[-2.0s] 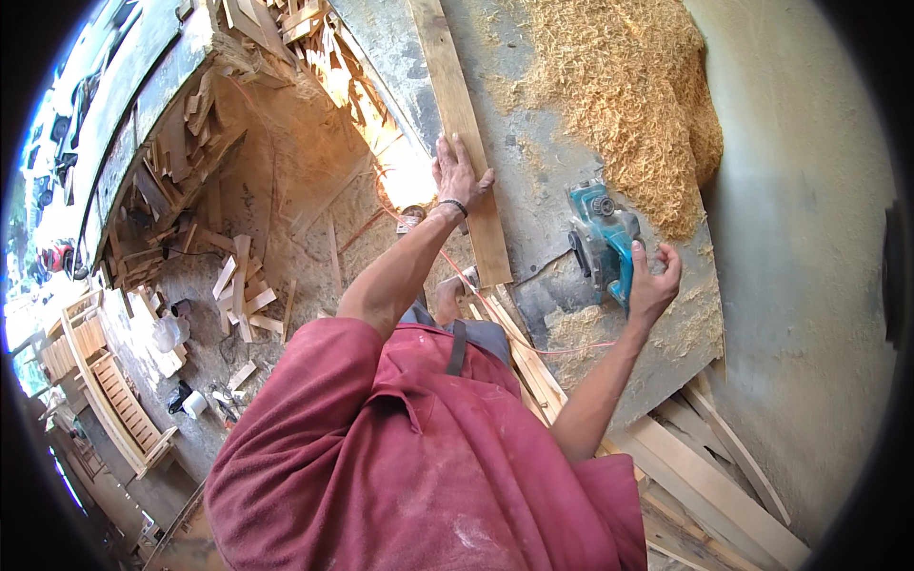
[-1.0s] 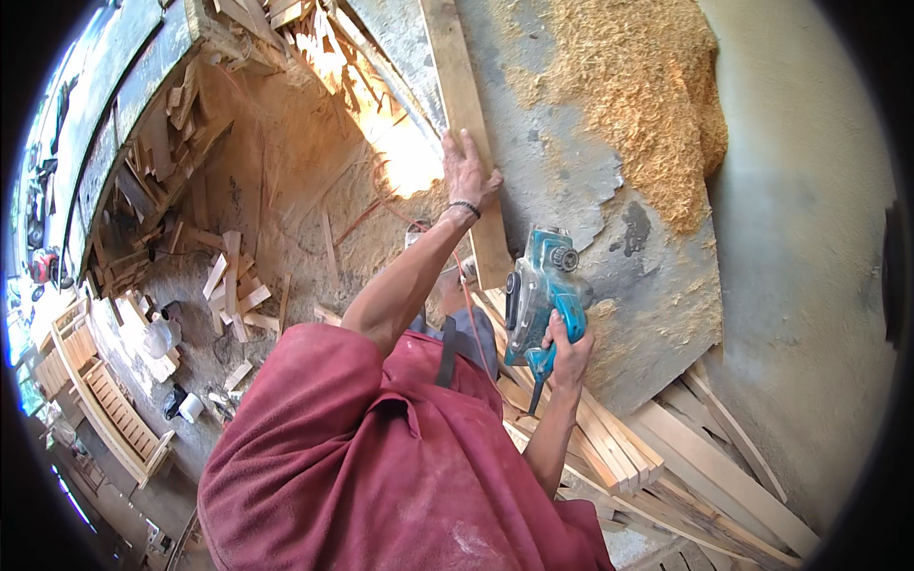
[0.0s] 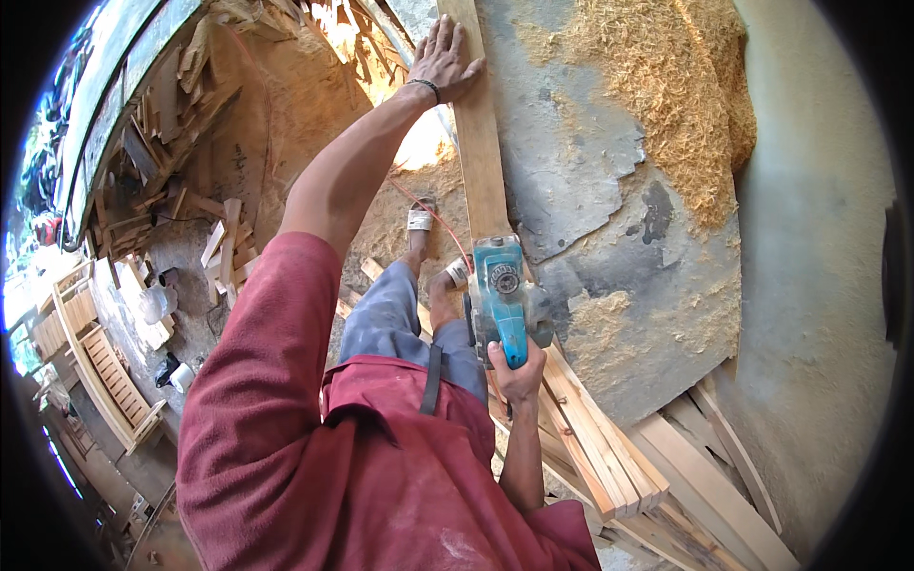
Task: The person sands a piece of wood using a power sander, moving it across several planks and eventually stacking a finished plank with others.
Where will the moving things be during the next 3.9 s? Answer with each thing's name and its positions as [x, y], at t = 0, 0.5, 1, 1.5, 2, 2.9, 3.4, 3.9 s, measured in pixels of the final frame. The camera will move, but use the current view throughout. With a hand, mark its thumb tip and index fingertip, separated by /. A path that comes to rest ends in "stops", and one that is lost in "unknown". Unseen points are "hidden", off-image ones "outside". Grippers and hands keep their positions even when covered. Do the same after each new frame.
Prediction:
teal electric hand planer: [504, 300] [505, 286] [506, 264] [506, 237] [499, 187] [484, 110] [482, 69] [468, 14]
orange power cord: [456, 243] [455, 236] [454, 231] [447, 189] [446, 174] [446, 173] [441, 238] [424, 188]
left hand: [481, 61]/[456, 23] [481, 63]/[456, 25] [476, 60]/[457, 26] [473, 62]/[458, 30] [456, 55]/[454, 30] [497, 307]/[511, 281] [400, 229]/[394, 227] [367, 152]/[346, 147]
right hand: [495, 344]/[502, 347] [494, 328]/[501, 330] [495, 306]/[503, 312] [492, 273]/[502, 282] [489, 214]/[498, 232] [472, 118]/[481, 135] [471, 70]/[476, 89] [462, 5]/[470, 25]

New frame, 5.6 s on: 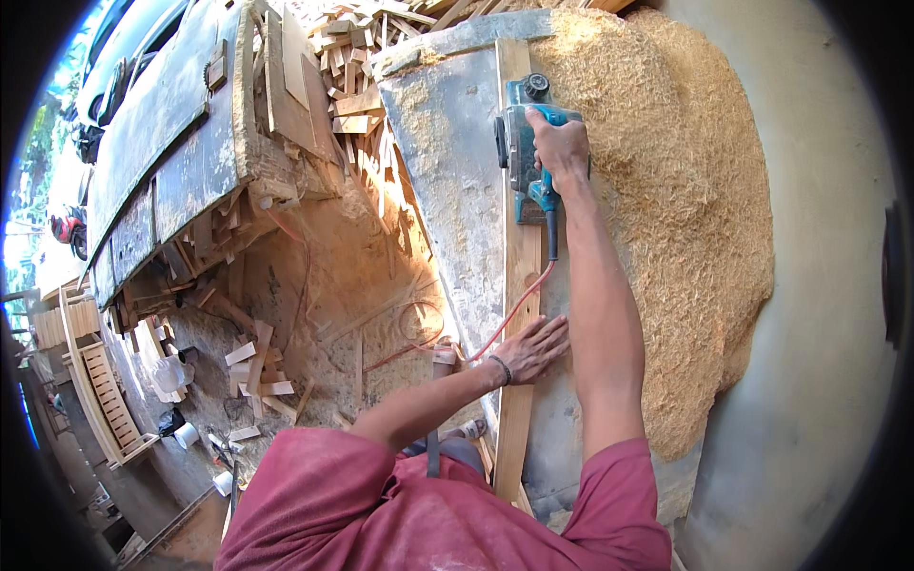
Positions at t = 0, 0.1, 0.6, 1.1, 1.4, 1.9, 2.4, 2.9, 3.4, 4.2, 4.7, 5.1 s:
teal electric hand planer: [537, 143] [535, 128] [532, 81] [530, 55] [525, 39] [558, 120] [567, 442] [505, 516] [499, 510] [505, 485] [506, 461] [513, 426]
orange power cord: [508, 317] [510, 306] [508, 261] [506, 233] [502, 223] [503, 294] [483, 493] [463, 499] [465, 480] [460, 475] [466, 479] [472, 500]
left hand: [547, 366]/[568, 338] [547, 366]/[569, 338] [546, 372]/[571, 345] [547, 373]/[568, 350] [544, 372]/[568, 346] [543, 370]/[572, 334] [469, 465]/[480, 453] [511, 378]/[519, 349] [511, 374]/[522, 348] [511, 370]/[520, 355] [503, 358]/[502, 326] [468, 488]/[464, 488]
right hand: [529, 112]/[535, 136] [528, 98]/[534, 121] [524, 51]/[533, 75] [521, 19]/[530, 42] [512, 5]/[519, 26] [574, 87]/[575, 107] [589, 439]/[581, 446] [492, 533]/[496, 535] [486, 529]/[493, 528] [494, 499]/[501, 501] [495, 469]/[502, 469] [504, 423]/[508, 428]

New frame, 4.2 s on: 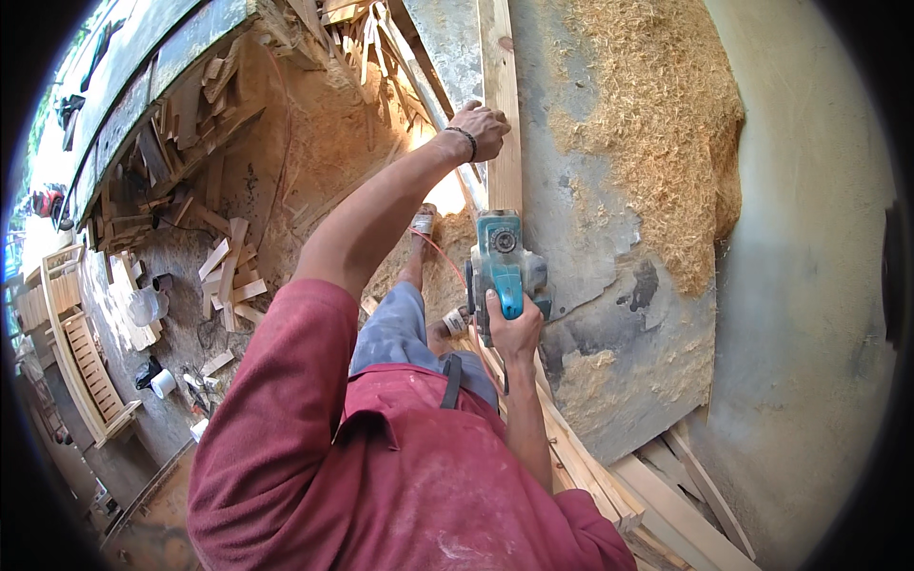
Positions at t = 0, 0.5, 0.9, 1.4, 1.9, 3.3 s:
teal electric hand planer: [504, 271] [502, 220] [504, 164] [501, 119] [501, 66] outside
orange power cord: [447, 260] [454, 255] [465, 287] [474, 315] [466, 239] [476, 53]
left hand: [495, 136]/[503, 132] [484, 96]/[481, 83] [457, 311]/[452, 316] [512, 333]/[506, 298] [469, 281]/[477, 258] [534, 286]/[556, 267]
right hand: [492, 291]/[502, 305] [489, 227]/[498, 240] [493, 155]/[498, 173] [494, 102]/[499, 121] [488, 42]/[499, 66] outside

